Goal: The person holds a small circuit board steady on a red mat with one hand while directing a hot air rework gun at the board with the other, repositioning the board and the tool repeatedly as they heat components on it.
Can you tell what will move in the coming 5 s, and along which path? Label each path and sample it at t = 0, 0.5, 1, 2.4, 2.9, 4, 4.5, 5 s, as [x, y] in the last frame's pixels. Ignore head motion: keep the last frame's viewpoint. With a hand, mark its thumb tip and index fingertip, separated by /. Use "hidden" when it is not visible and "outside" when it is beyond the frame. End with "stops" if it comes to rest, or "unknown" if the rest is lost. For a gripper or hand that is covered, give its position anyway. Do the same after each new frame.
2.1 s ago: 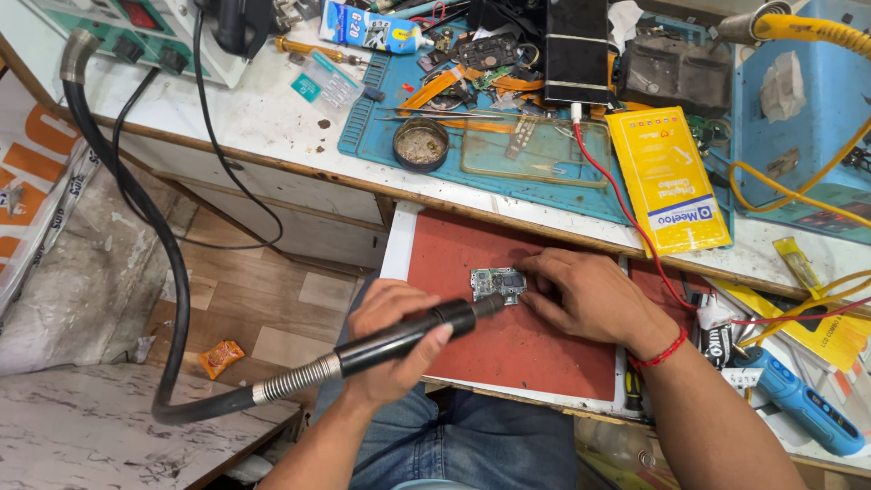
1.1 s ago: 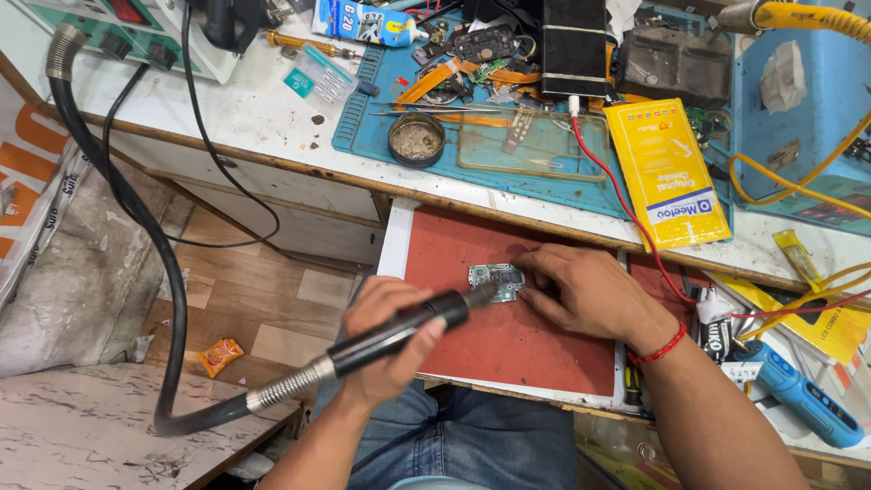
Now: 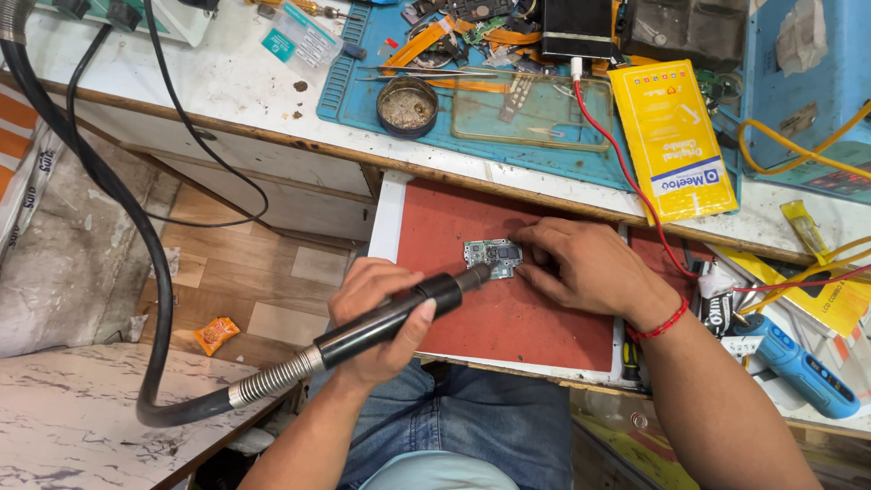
black hot air rework gun: [384, 323] [383, 321] [373, 316] [382, 325] [393, 317] [400, 315] [400, 318] [391, 324]
left hand: [427, 302]/[414, 276] [426, 299]/[413, 276] [421, 297]/[408, 274] [423, 299]/[410, 274] [436, 304]/[422, 271] [450, 305]/[432, 270] [449, 305]/[430, 274] [435, 307]/[422, 280]

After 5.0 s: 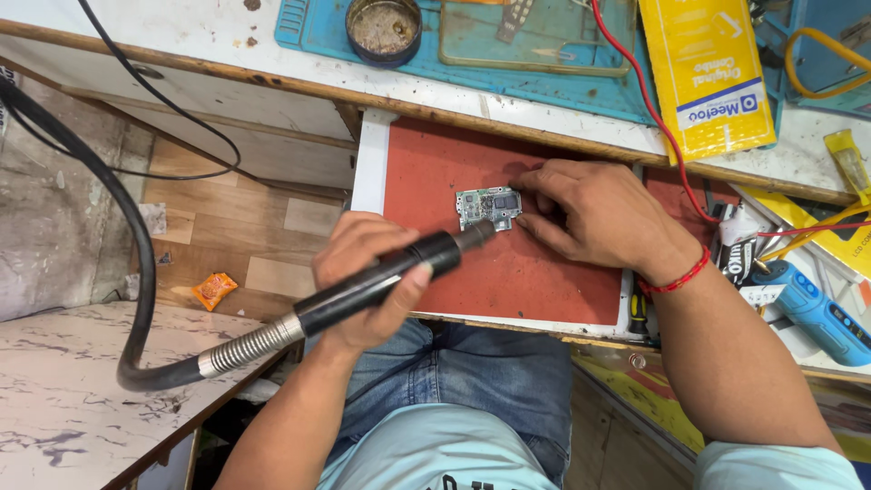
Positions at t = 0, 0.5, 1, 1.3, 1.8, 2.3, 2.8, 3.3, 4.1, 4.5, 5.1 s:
black hot air rework gun: [373, 286] [360, 279] [370, 291] [370, 294] [346, 325] [304, 317] [304, 278] [310, 249] [351, 254] [361, 272] [356, 259]
small green circuit board: [489, 208] [490, 208] [514, 219] [519, 231] [497, 251] [470, 231] [477, 195] [476, 181] [530, 193] [519, 190] [521, 196]
left hand: [421, 266]/[406, 235] [407, 253]/[392, 227] [421, 268]/[407, 241] [425, 278]/[411, 251] [403, 311]/[387, 281] [364, 291]/[347, 256] [364, 257]/[349, 218] [372, 233]/[358, 192] [421, 238]/[400, 200] [427, 257]/[404, 212] [433, 254]/[406, 207]
right hand: [527, 220]/[516, 184] [514, 240]/[506, 180] [531, 246]/[534, 199] [541, 259]/[531, 209] [519, 281]/[542, 219] [502, 257]/[506, 197] [509, 214]/[513, 165] [509, 203]/[513, 150] [566, 213]/[574, 163] [553, 213]/[561, 162] [556, 216]/[565, 168]

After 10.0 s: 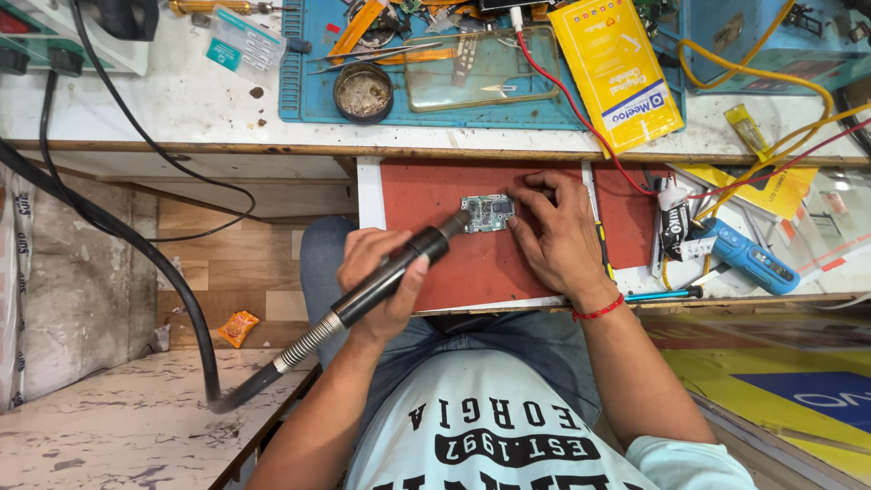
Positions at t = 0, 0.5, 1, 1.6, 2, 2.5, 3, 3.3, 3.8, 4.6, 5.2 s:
black hot air rework gun: [386, 279] [383, 275] [384, 277] [395, 294] [384, 277] [386, 276] [378, 273] [385, 278] [387, 276] [380, 295] [373, 281]
right hand: [513, 223]/[513, 191] [513, 221]/[511, 188] [509, 227]/[506, 194] [506, 236]/[502, 204] [506, 236]/[502, 202] [504, 235]/[498, 201] [502, 224]/[496, 192] [503, 228]/[495, 197] stops

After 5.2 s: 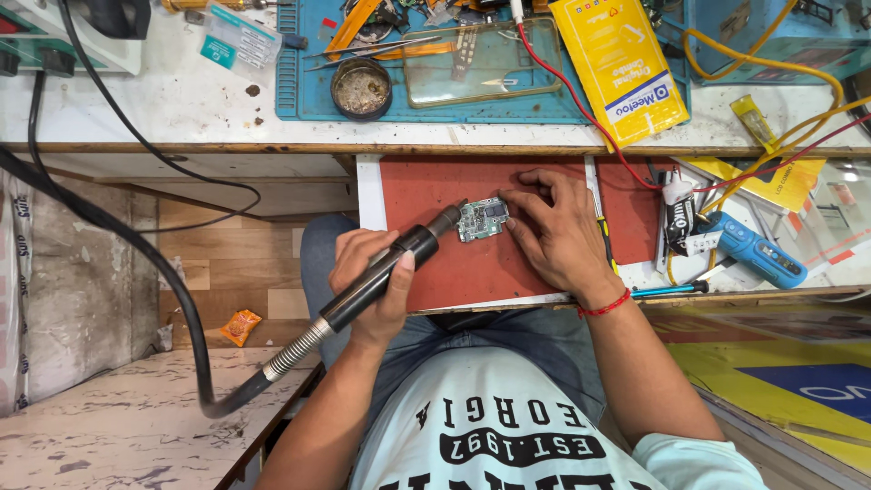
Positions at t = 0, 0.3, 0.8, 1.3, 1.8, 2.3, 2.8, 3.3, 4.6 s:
black hot air rework gun: [376, 282] [391, 290] [385, 293] [388, 291] [397, 286] [394, 282] [392, 274] [394, 273] [397, 289]
left hand: [419, 262]/[403, 243] [425, 267]/[410, 246] [418, 269]/[404, 248] [424, 266]/[407, 245] [434, 270]/[419, 248] [434, 266]/[417, 244] [437, 260]/[417, 234] [442, 259]/[419, 231] [435, 266]/[419, 246]

